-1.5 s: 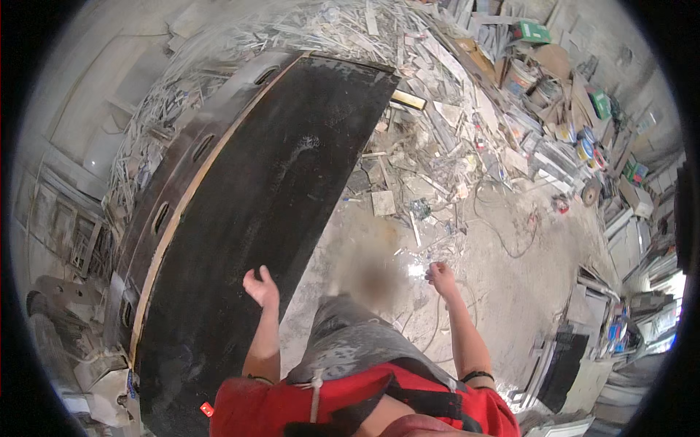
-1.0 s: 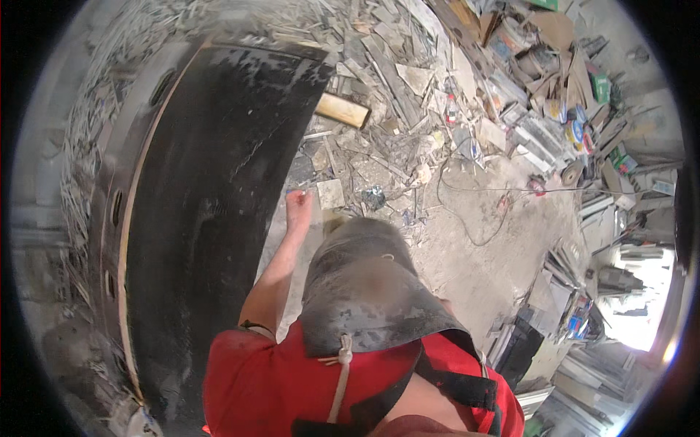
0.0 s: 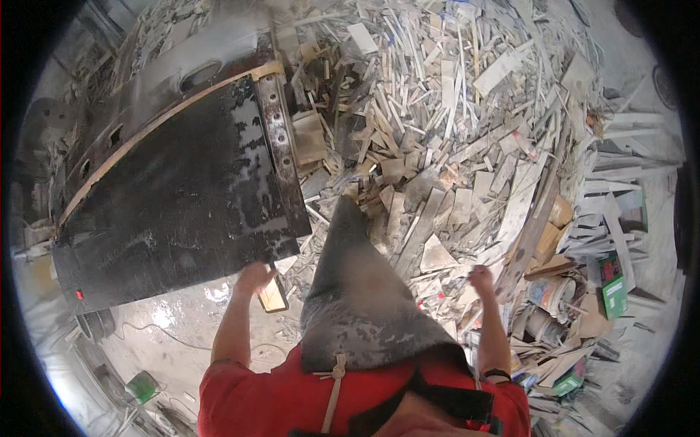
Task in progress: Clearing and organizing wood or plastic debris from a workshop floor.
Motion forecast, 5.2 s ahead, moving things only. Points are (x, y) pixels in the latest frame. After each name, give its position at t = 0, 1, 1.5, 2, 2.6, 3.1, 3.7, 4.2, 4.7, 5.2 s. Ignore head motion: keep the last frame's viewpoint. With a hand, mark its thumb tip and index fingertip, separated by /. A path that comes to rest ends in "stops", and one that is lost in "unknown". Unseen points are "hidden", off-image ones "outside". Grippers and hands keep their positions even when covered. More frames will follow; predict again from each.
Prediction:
left hand: (272, 279)/(259, 279) outside unknown
right hand: (468, 266)/(467, 265) outside unknown

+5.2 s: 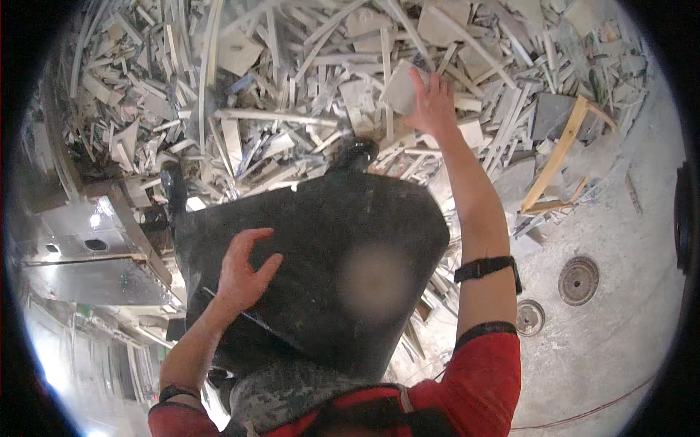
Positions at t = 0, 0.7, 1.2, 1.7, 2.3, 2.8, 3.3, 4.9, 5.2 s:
stained beige tile piece: (359, 104) (367, 105) (441, 117) hidden hidden hidden hidden hidden hidden
long thin white strip: (205, 76) (205, 76) (205, 76) (205, 76) (252, 65) hidden hidden hidden hidden
dark grey stone offcut: (212, 110) (212, 110) (212, 110) (212, 110) (212, 110) (212, 110) (212, 110) (201, 146) (589, 96)
left hand: (276, 258)/(268, 231) (231, 267)/(228, 249) (217, 253)/(215, 240) (224, 185)/(223, 174) (230, 186)/(233, 178) (234, 187)/(229, 166) (208, 192)/(204, 177) (227, 201)/(223, 185) (246, 191)/(248, 178)
right hand: (409, 115)/(418, 68) (390, 124)/(412, 115) (473, 141)/(482, 138) (389, 23)/outside (263, 85)/(264, 81) (605, 46)/(600, 13) (194, 57)/(179, 59) (207, 149)/(206, 127) (627, 149)/(641, 117)

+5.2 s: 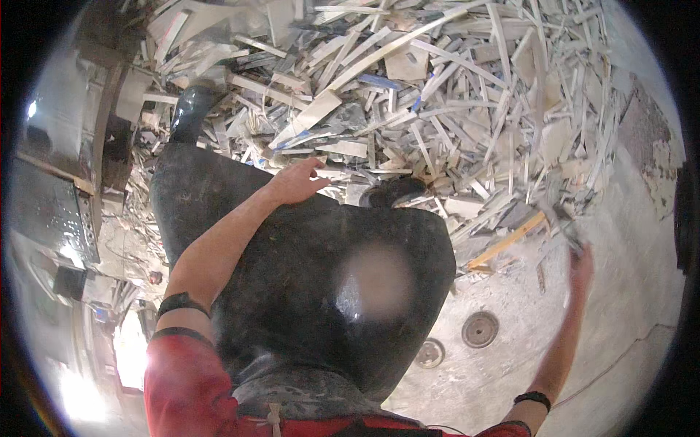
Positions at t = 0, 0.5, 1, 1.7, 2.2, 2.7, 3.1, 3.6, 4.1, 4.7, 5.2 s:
beige square tile piece: (407, 62) (407, 62) (390, 63) hidden hidden hidden hidden hidden hidden hidden hidden
flat grey-brown tile piece: hidden hidden hidden (156, 39) (172, 51) (574, 190) hidden hidden hidden hidden hidden
left hand: (326, 182)/(318, 166) (317, 177)/(312, 163) (317, 167)/(310, 154) (286, 158)/(279, 136) (264, 137)/(260, 114) (282, 150)/(278, 125) (269, 173)/(264, 160) (261, 176)/(259, 163) (131, 101)/(121, 92) (85, 105)/(68, 100) (88, 109)/(72, 103)
right hand: (572, 250)/(582, 241) (376, 66)/(412, 51) (380, 83)/(420, 61) (177, 44)/(167, 7) (190, 50)/(192, 32) (569, 180)/(594, 175) (213, 84)/(196, 52) (224, 93)/(218, 75) (460, 130)/(484, 104) (177, 110)/(175, 101) (319, 72)/(318, 56)

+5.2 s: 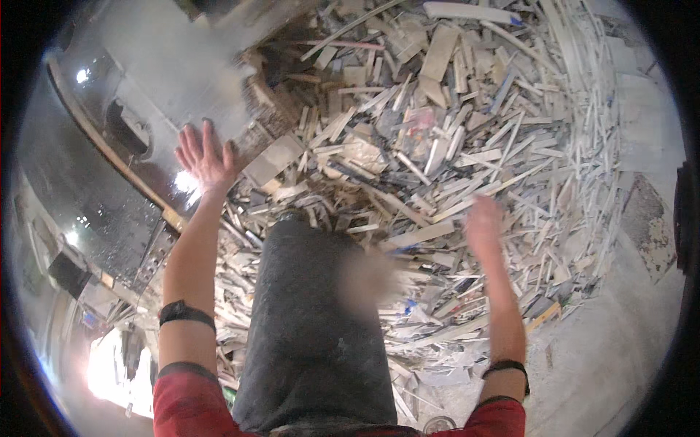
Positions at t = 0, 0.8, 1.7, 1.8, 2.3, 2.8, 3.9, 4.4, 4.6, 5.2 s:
triangular beige tile piece: hidden hidden (575, 196) (575, 196) (575, 196) (575, 196) (577, 216) hidden hidden hidden
straight white strip: hidden hidden (569, 188) (569, 188) (569, 188) (569, 188) (569, 188) (594, 215) hidden hidden
left hand: (228, 141)/(207, 120) (225, 151)/(205, 129) outside outside outside outside outside outside outside outside
right hand: (475, 215)/(475, 202) (500, 77)/(500, 54) (601, 238)/(608, 234) (572, 246)/(580, 249) (533, 178)/(538, 198) (581, 238)/(590, 253) (569, 221)/(572, 219) (561, 217)/(566, 212) (556, 179)/(559, 192) (543, 169)/(543, 172)

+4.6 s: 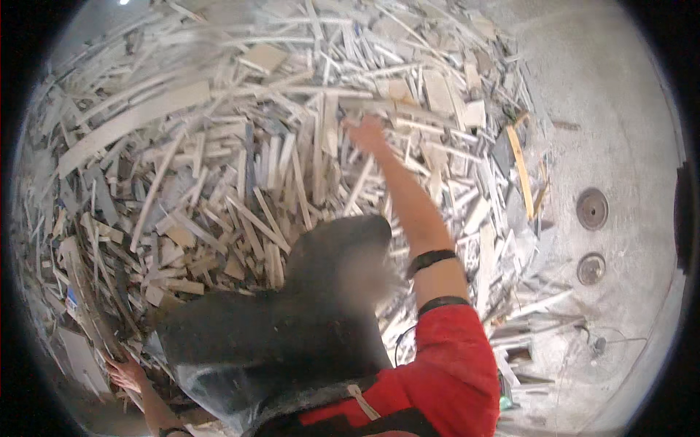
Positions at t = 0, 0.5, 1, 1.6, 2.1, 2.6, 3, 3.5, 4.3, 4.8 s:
blue-grey strip: (249, 147) (249, 147) (249, 147) (266, 129) (293, 103) hidden hidden hidden hidden hidden
left hand: (118, 350)/(100, 351) (122, 334)/(101, 335) (122, 348)/(102, 350) (124, 347)/(105, 347) (123, 350)/(103, 352) (123, 339)/(102, 340) (123, 343)/(102, 345) stops
right hand: (342, 123)/(366, 112) (328, 135)/(336, 130) (354, 116)/(367, 101) (288, 140)/(313, 132) (330, 67)/(348, 23) (318, 125)/(330, 101) (244, 158)/(282, 133) (238, 164)/(271, 133) (443, 35)/(446, 14) (175, 204)/(153, 190)

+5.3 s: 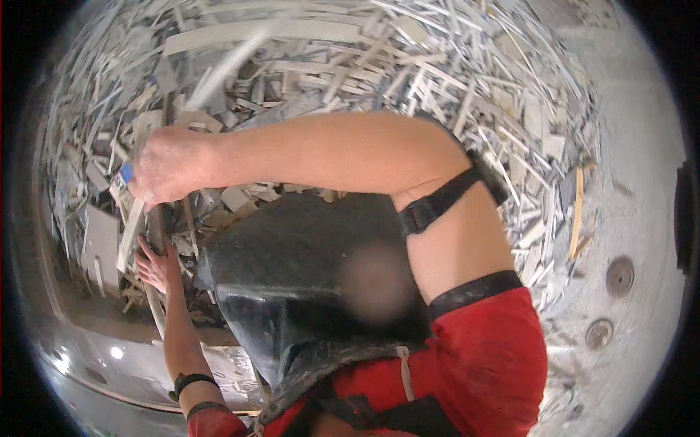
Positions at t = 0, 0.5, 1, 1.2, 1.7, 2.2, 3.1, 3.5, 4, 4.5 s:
left hand: (164, 241)/(137, 237) (156, 242)/(130, 239) (154, 239)/(127, 235) (153, 237)/(127, 232) (154, 239)/(128, 233) (150, 245)/(125, 239) (152, 247)/(126, 243) (153, 241)/(127, 236) (153, 241)/(127, 237) (148, 238)/(122, 235)
right hand: (161, 194)/(164, 174) (457, 141)/(462, 135) (390, 200)/(395, 193) (568, 121)/(582, 122) (432, 190)/(444, 183) (569, 114)/(592, 117) (560, 126)/(548, 131) (449, 162)/(454, 142) (450, 172)/(459, 150) (462, 192)/(463, 189)

